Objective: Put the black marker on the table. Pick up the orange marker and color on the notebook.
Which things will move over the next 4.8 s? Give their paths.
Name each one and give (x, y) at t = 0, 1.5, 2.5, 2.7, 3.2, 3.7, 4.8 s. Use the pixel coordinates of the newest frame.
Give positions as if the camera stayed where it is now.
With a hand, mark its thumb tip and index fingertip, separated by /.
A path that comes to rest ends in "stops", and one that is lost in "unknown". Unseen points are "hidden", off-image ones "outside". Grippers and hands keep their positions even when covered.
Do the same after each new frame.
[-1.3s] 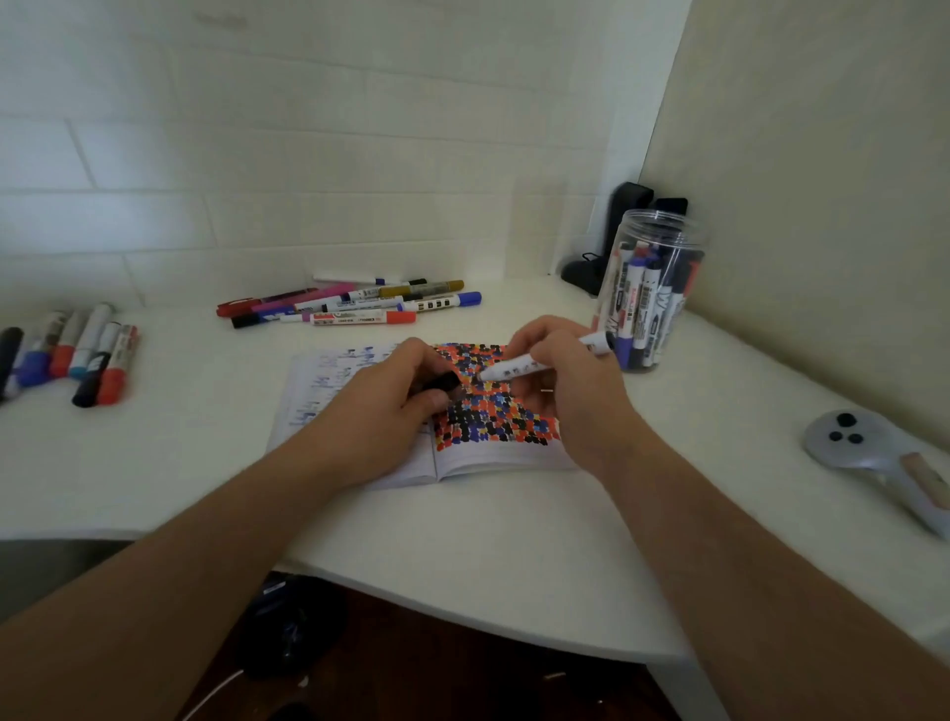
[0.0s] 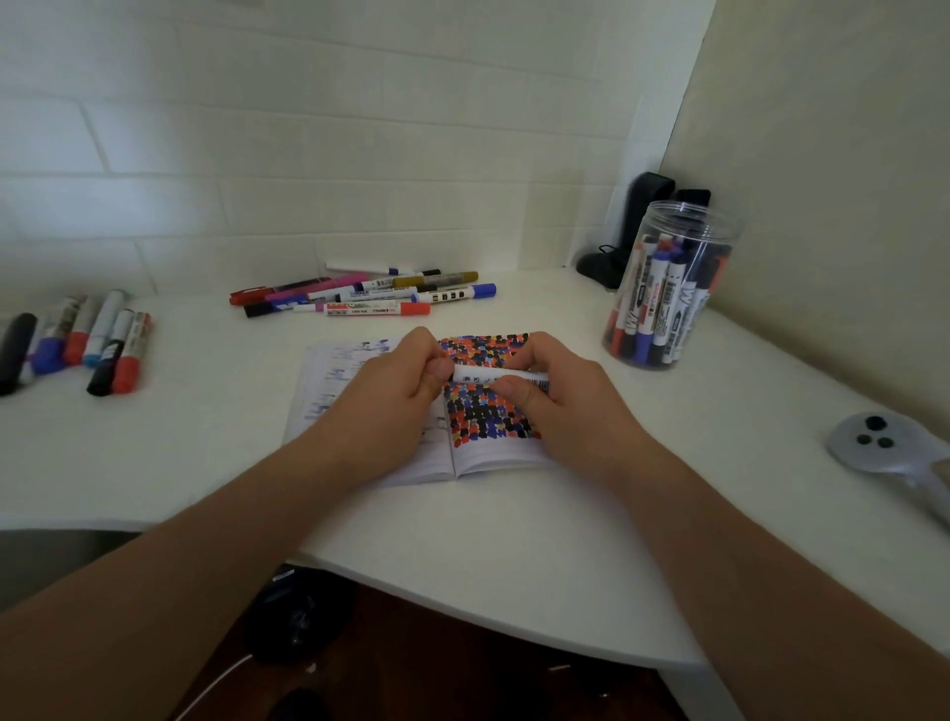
white marker with black cap: (493, 376) (160, 345) stops
white marker with orange cap: (377, 309) (377, 309) (514, 354) (571, 367) (567, 369) (562, 376) (635, 368)
left hand: (446, 354)/(445, 375) (351, 324)/(358, 303) (481, 344)/(518, 310) (505, 352)/(511, 340) (513, 392)/(491, 416) (527, 390)/(505, 423) (529, 464)/(517, 414)
right hand: (498, 375)/(510, 377) (429, 427)/(421, 401) (491, 348)/(493, 390) (508, 360)/(515, 358) (514, 365)/(508, 348) (511, 369)/(489, 348) (581, 379)/(601, 384)

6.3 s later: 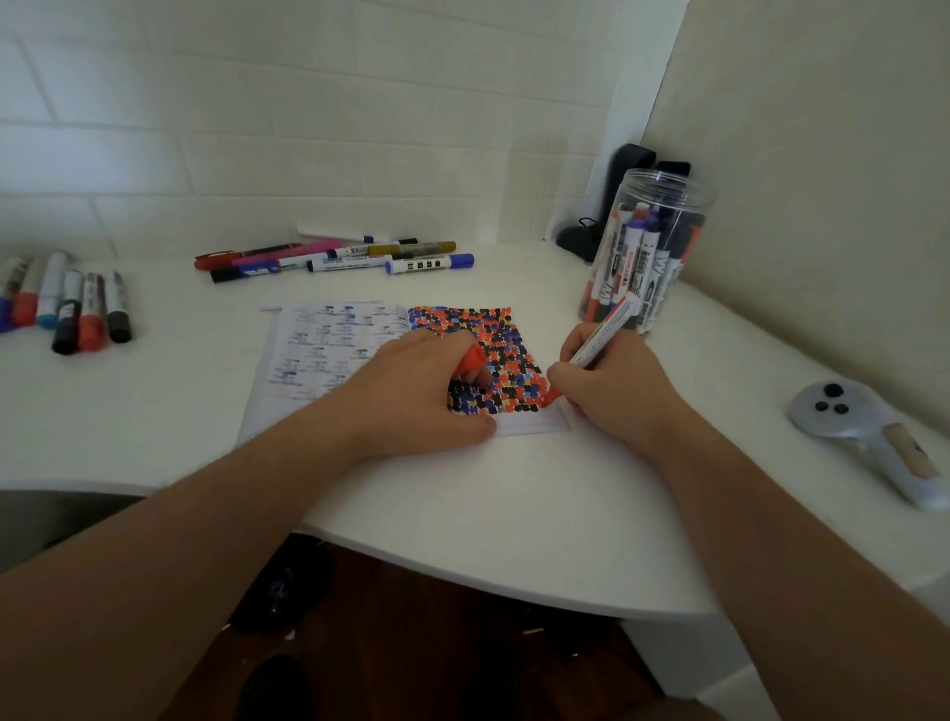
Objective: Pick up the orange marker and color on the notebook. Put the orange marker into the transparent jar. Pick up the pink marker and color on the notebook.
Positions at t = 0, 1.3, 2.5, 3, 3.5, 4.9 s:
white marker with orange cap: (592, 348) (593, 348) (541, 345) (519, 344) (538, 344) hidden
left hand: (493, 419)/(488, 378) (493, 417)/(489, 378) (483, 373)/(484, 379) (458, 351)/(476, 342) (481, 374)/(495, 356) (475, 347)/(499, 341)
right hand: (557, 372)/(564, 378) (557, 371)/(569, 378) (545, 335)/(546, 347) (568, 312)/(534, 338) (575, 303)/(562, 331) (622, 173)/(645, 217)

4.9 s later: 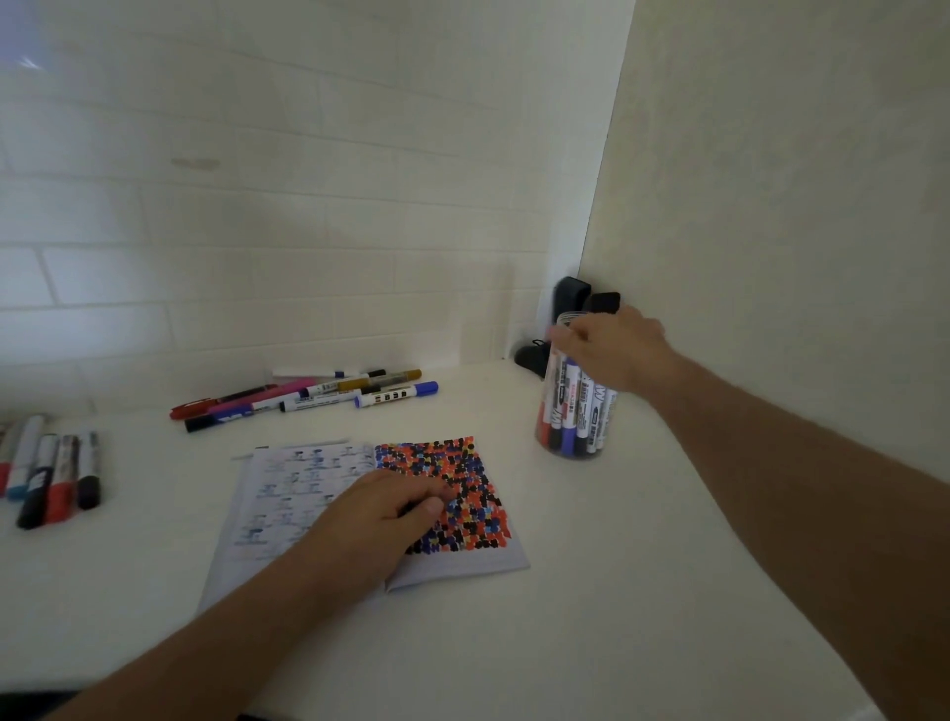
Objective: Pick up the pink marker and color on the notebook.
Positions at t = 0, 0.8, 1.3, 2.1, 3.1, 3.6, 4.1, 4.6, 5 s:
thin white and pink marker: (282, 449) (321, 429) (339, 420) (420, 472) (524, 409) (524, 498) (543, 496) stops
left hand: (433, 490)/(456, 480) (385, 446)/(403, 434) (324, 416)/(315, 423) (416, 478)/(404, 467) (431, 502)/(423, 488) (437, 516)/(420, 509) stops
right hand: (552, 324)/(579, 355) (441, 456)/(433, 447) (452, 439)/(441, 435) (431, 461)/(427, 460) (526, 448)/(505, 401) (495, 493)/(504, 502) (524, 500)/(544, 504) (515, 510)/(540, 508) (514, 509)/(540, 509)

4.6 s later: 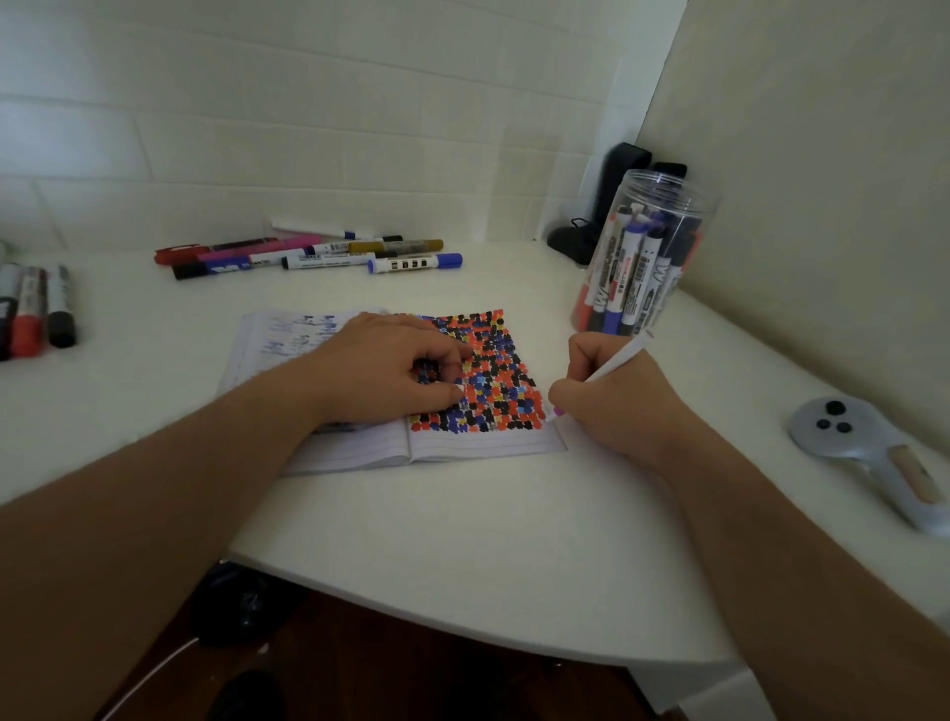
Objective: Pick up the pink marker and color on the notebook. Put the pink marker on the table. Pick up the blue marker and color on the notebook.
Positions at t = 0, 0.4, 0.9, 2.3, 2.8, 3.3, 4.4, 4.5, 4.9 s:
thin white and pink marker: (600, 375) (598, 375) (599, 375) (510, 326) (488, 331) (469, 342) hidden hidden hidden
left hand: (462, 392)/(446, 387) (461, 392)/(445, 386) (462, 393)/(447, 386) (441, 342)/(439, 330) (439, 343)/(438, 331) (430, 343)/(426, 342) (94, 308)/(95, 296) (98, 317)/(101, 319) (152, 272)/(148, 276)
right hand: (552, 393)/(585, 392) (551, 393)/(582, 395) (553, 390)/(582, 392) (535, 329)/(522, 322) (503, 324)/(496, 328) (484, 328)/(482, 345) (370, 426)/(364, 410) (369, 426)/(363, 406) (375, 425)/(364, 402)

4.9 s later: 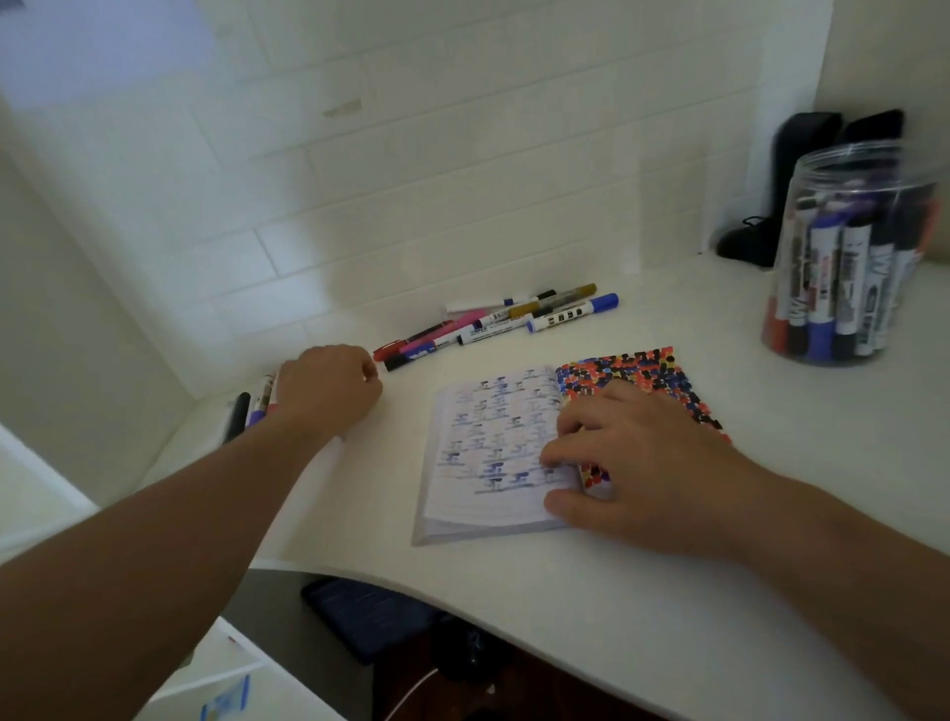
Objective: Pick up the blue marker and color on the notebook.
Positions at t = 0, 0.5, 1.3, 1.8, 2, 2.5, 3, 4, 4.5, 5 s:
blue and white marker with dark cap: (423, 351) (433, 355) (637, 391) (638, 406) (641, 412) (782, 293) (829, 384) (818, 385) stops
left hand: (371, 372)/(369, 375) (420, 363)/(408, 357) (628, 396)/(633, 382) (639, 405)/(656, 379) (661, 437)/(632, 385) (617, 424)/(603, 403) (640, 442)/(630, 415) (643, 441)/(647, 418) stops
right hand: (549, 490)/(538, 463) (550, 495)/(538, 458) (655, 385)/(651, 332) (645, 408)/(635, 393) (646, 406)/(624, 374) (794, 363)/(745, 300) (749, 351)/(800, 375) (745, 427)/(791, 427) (744, 428)/(785, 430) (744, 425)/(793, 427)

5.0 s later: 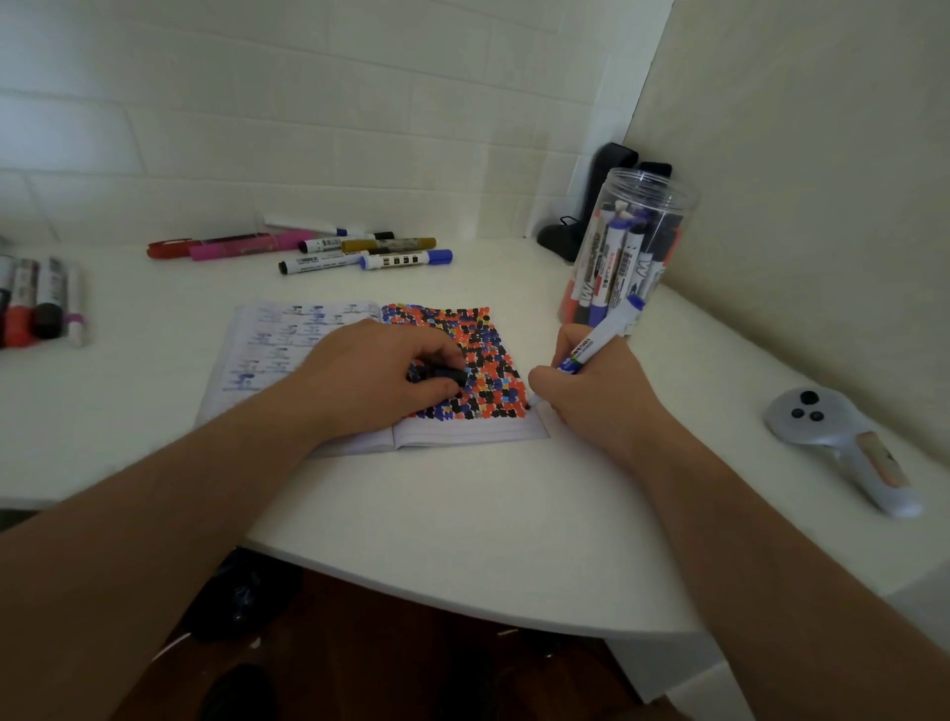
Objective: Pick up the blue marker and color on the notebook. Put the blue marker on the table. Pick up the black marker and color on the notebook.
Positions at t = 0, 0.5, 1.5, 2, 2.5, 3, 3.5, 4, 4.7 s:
blue and white marker with dark cap: (591, 346) (593, 341) (564, 340) (524, 344) (504, 346) (362, 248) (224, 262) (79, 276) (79, 276)
slim white marker with black cap: (328, 263) (328, 263) (328, 263) (328, 263) (328, 263) (327, 261) (327, 260) (326, 258) (416, 212)
left hand: (456, 378)/(465, 360) (457, 378)/(464, 358) (447, 358)/(467, 338) (451, 355)/(464, 334) (447, 353)/(454, 327) (324, 276)/(335, 248) (107, 311)/(75, 333) (290, 267)/(294, 260) (390, 262)/(393, 263)
right hand: (537, 374)/(570, 378) (539, 372)/(570, 374) (565, 330)/(531, 334) (531, 339)/(537, 347) (520, 339)/(512, 344) (392, 357)/(381, 332) (320, 389)/(325, 362) (327, 379)/(329, 343) (402, 254)/(414, 220)

